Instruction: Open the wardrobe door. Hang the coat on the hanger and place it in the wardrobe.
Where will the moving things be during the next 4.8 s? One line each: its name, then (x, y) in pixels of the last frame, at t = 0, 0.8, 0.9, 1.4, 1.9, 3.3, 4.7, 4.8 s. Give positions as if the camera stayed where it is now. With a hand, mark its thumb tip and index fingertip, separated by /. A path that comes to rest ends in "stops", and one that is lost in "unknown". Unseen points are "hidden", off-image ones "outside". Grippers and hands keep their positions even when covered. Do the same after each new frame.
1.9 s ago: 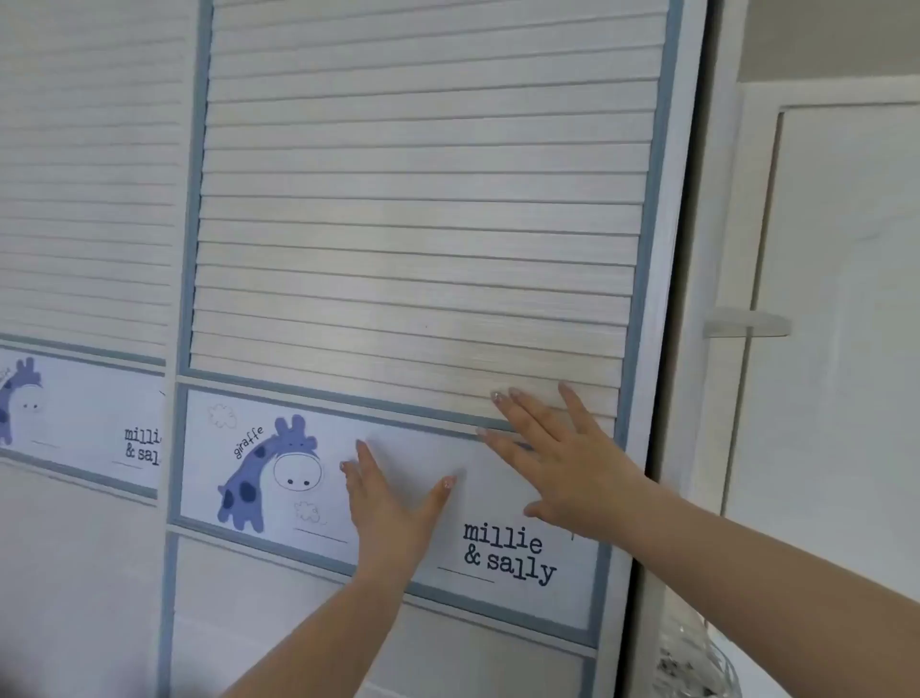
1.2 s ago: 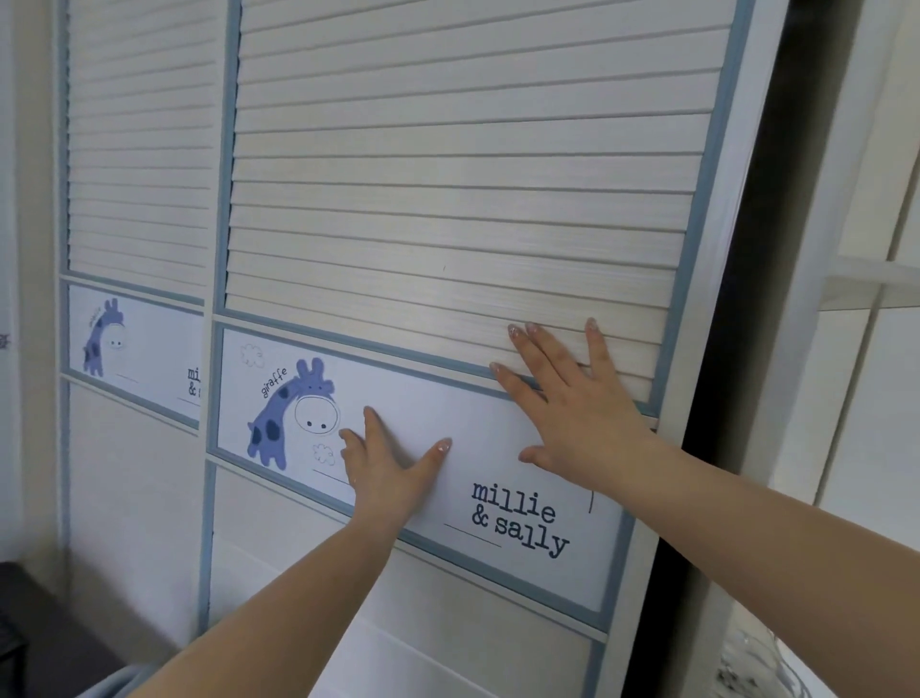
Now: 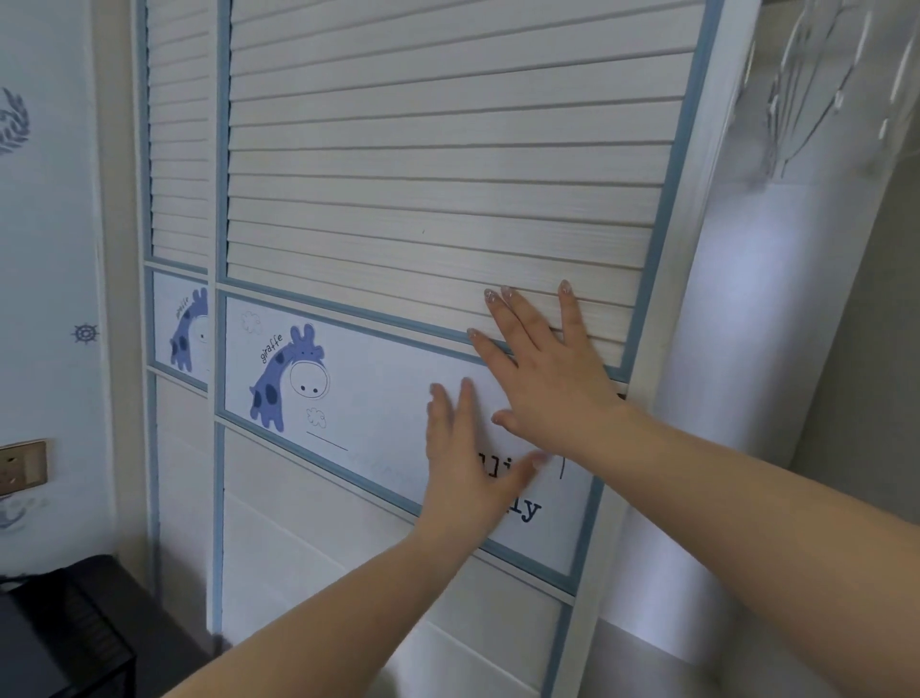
white louvered sliding wardrobe door: (424, 259) (349, 259) (345, 261) (314, 249) (291, 242) (290, 286) hidden hidden
left hand: (547, 454)/(462, 372) (513, 447)/(440, 364) (498, 442)/(427, 359) (441, 416)/(388, 347) (391, 400)/(352, 338) (197, 555)/(181, 529) unknown
right hand: (484, 396)/(467, 312) (490, 377)/(560, 293) (474, 373)/(540, 292) (400, 353)/(458, 282) (357, 336)/(412, 274) (224, 519)/(222, 451) unknown

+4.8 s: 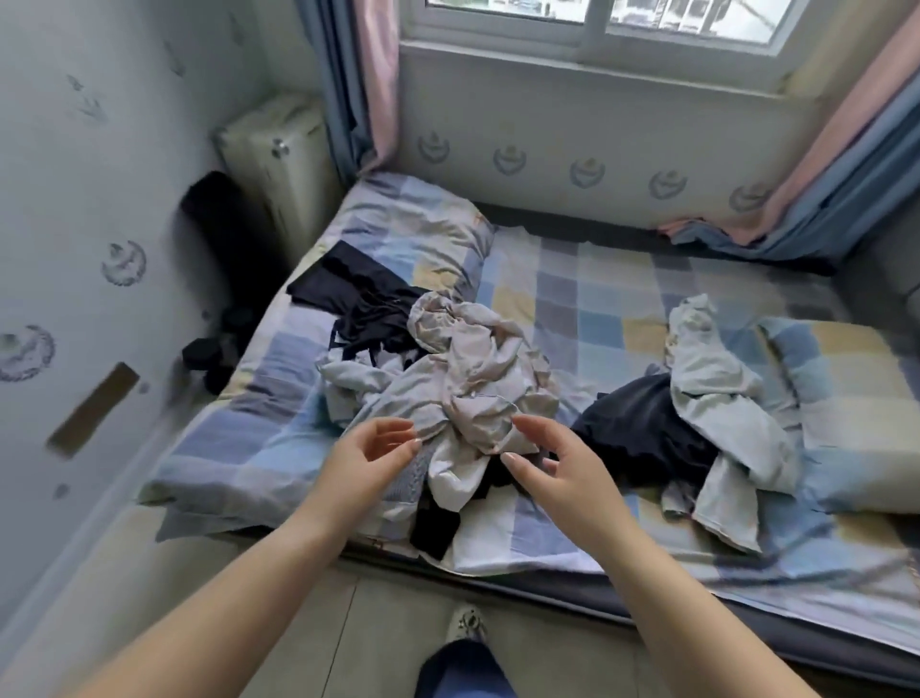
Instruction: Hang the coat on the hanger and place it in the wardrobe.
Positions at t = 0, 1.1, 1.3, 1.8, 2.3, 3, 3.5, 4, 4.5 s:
light beige zip-up coat: (467, 386) (467, 386) (467, 386) (452, 366) (462, 339) (500, 211) (495, 186) (436, 190) (585, 273)
left hand: (416, 442)/(414, 425) (433, 344)/(427, 337) (440, 340)/(431, 328) (439, 325)/(437, 322) (472, 241)/(471, 238) (483, 104)/(467, 121) (508, 89)/(505, 42) outside/(488, 28) outside
right hand: (501, 454)/(503, 414) (461, 349)/(464, 338) (446, 347)/(449, 331) (442, 349)/(447, 327) (471, 274)/(462, 275) (548, 78)/(528, 58) outside outside (658, 167)/(756, 68)

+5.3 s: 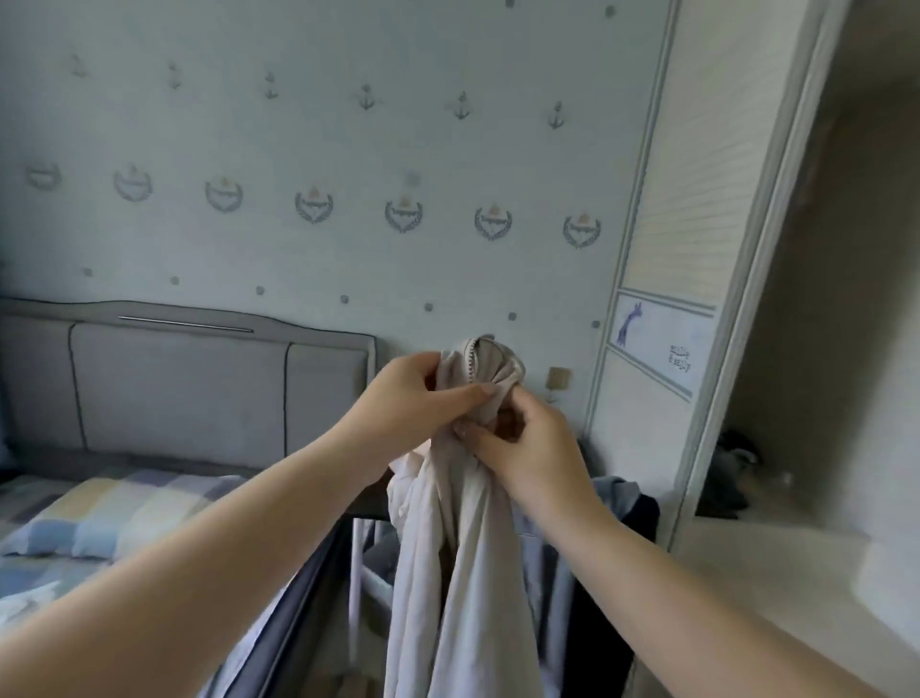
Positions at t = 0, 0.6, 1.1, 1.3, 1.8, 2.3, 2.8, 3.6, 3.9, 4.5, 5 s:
light beige zip-up coat: (460, 554) (759, 554) (827, 478) (847, 429) outside outside outside (896, 285) (878, 320) (820, 403) (786, 407)
white wire hanger: hidden outside outside outside outside outside outside outside outside (895, 258) (882, 270)
left hand: (493, 385)/(475, 393) (735, 354)/(751, 361) (845, 314)/(856, 322) (875, 292)/(890, 288) outside outside outside (902, 217)/(902, 216) (901, 230)/(899, 229) (834, 297)/(832, 297) (798, 310)/(799, 311)
right hand: (454, 424)/(468, 415) (874, 400)/(864, 416) outside outside outside outside outside outside outside outside outside

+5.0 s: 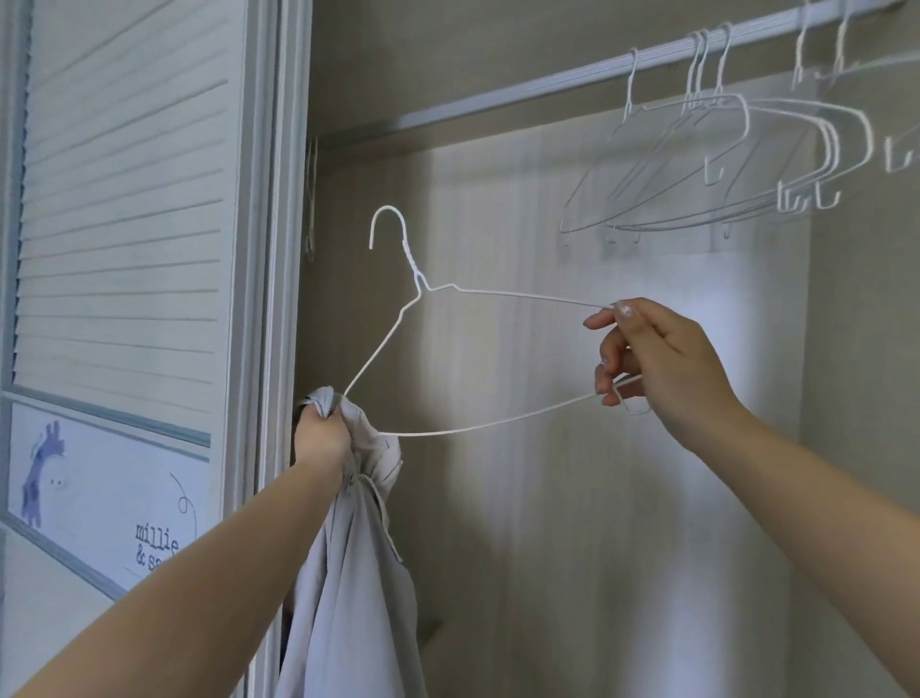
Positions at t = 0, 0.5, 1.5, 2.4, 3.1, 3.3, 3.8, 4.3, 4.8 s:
light beige zip-up coat: (352, 576) (342, 583) (371, 565) (397, 563) (413, 596) (432, 603) (454, 610) (456, 612) (465, 622)
white wire hanger: (460, 350) (474, 363) (481, 381) (491, 370) (457, 369) (461, 378) (440, 442) (443, 450) (464, 468)
left hand: (334, 409)/(334, 408) (324, 424)/(316, 420) (375, 401)/(384, 409) (427, 333)/(424, 370) (377, 333)/(403, 370) (377, 349)/(403, 388) (398, 402)/(407, 439) (394, 417)/(376, 467) (446, 440)/(406, 473)
right hand: (617, 305)/(588, 328) (651, 295)/(618, 325) (639, 311)/(606, 340) (458, 532)/(451, 501) (489, 586)/(509, 589) (520, 556)/(526, 551) (582, 547)/(582, 533) (592, 557)/(606, 546) (576, 522)/(595, 516)

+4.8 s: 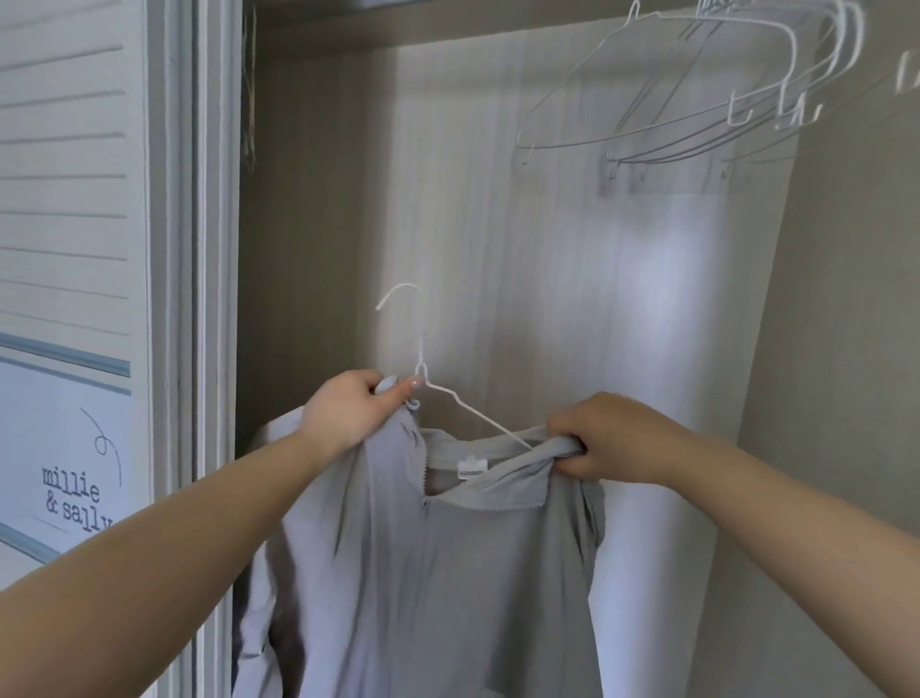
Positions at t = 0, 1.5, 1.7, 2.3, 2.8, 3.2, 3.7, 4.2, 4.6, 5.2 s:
light beige zip-up coat: (438, 561) (470, 534) (472, 494) (428, 258) (429, 187) (431, 168) (411, 187) (383, 204) (351, 250) (387, 444)
white wire hanger: (438, 406) (481, 351) (471, 320) (440, 90) outside outside (406, 47) (394, 42) (407, 28) (407, 28)
left hand: (418, 377)/(372, 412) (391, 332)/(363, 364) (416, 320)/(392, 312) (426, 98)/(452, 117) (439, 37)/(453, 21) (448, 33)/(443, 24) (413, 86)/(419, 79) (390, 85)/(395, 69) (390, 88)/(378, 45) (211, 433)/(213, 404)
right hand: (554, 460)/(577, 454) (549, 428)/(551, 420) (541, 382)/(538, 376) (411, 120)/(393, 123) (407, 33)/(401, 43) (426, 15)/(426, 22) (401, 84)/(398, 99) (382, 46)/(389, 48) (415, 77)/(421, 62) (285, 395)/(273, 373)

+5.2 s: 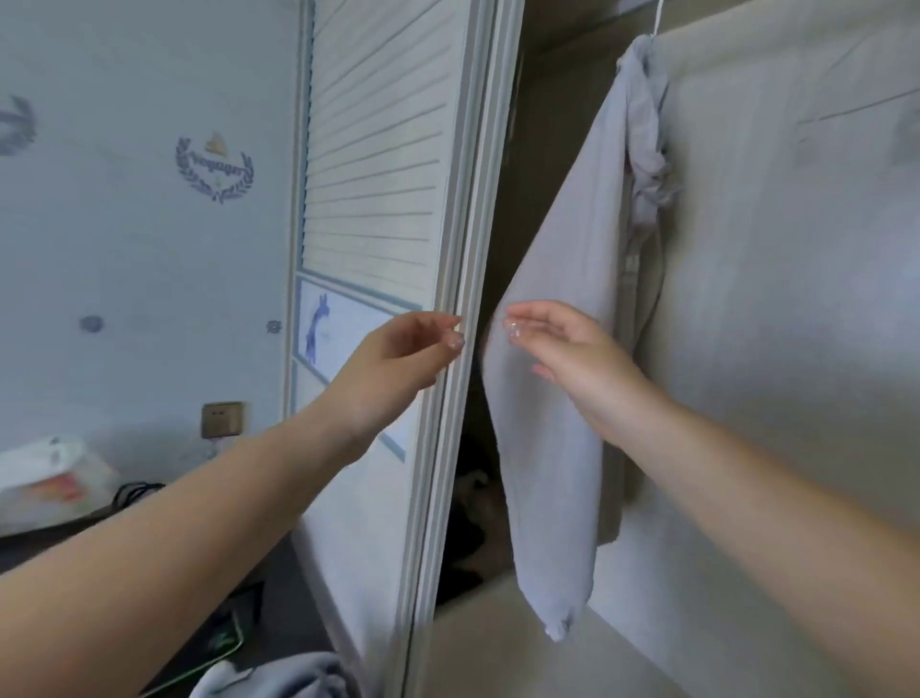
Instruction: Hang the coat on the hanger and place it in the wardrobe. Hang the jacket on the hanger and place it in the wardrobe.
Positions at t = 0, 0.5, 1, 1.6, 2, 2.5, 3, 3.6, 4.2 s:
left hand: (460, 337)/(462, 324) outside unknown
right hand: (503, 326)/(498, 310) outside unknown

